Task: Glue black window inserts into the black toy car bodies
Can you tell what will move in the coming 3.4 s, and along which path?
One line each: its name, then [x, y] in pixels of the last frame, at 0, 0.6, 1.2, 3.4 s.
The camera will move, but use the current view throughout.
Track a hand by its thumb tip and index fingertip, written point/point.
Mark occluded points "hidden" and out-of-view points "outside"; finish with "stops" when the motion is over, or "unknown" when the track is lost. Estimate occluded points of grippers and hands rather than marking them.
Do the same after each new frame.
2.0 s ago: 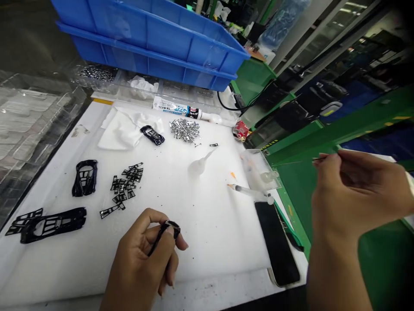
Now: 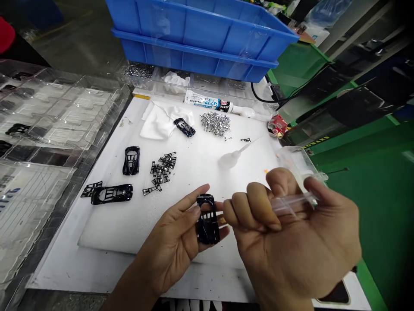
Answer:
clear syringe with orange tip: [288, 204] [272, 199] [274, 203] [305, 218]
right hand: [328, 172]/[290, 203] [284, 172]/[270, 201] [275, 172]/[269, 203] [339, 197]/[302, 210]

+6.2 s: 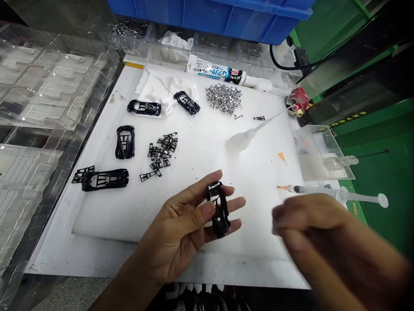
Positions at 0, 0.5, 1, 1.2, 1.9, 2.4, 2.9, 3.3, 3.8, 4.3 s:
black toy car body: [219, 209] [224, 234] [251, 295] [242, 285] [207, 206] [205, 198] [206, 198] [207, 199] [207, 200] [219, 206]
small black window insert: hidden hidden hidden [176, 136] [229, 191] [231, 191] [219, 197] [208, 203] [206, 198] [218, 206]
left hand: [214, 201]/[219, 171] [219, 219]/[232, 191] outside/[274, 273] [236, 287]/[264, 248] [200, 190]/[207, 167] [192, 186]/[197, 162] [192, 190]/[199, 163] [196, 194]/[203, 167] [199, 196]/[204, 168] [212, 213]/[212, 192]

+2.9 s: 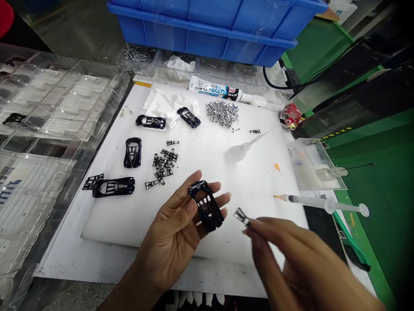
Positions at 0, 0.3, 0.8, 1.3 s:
black toy car body: [206, 206] [207, 206] [207, 208] [218, 213]
small black window insert: [218, 205] [208, 211] [207, 205] [217, 213]
left hand: [194, 198]/[200, 174] [197, 202]/[204, 177] [200, 204]/[205, 178] [212, 219]/[212, 200]

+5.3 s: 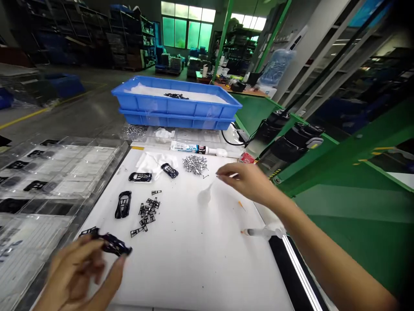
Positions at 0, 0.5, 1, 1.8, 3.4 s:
black toy car body: hidden [160, 287] [178, 258] [176, 253] [170, 251]
white squeeze bottle with long nozzle: [205, 196] [205, 196] [205, 196] [205, 196] [256, 228]
right hand: [230, 179]/[232, 177] [212, 174]/[217, 172] [205, 177]/[208, 177] [203, 248]/[207, 244] [230, 210]/[243, 225]

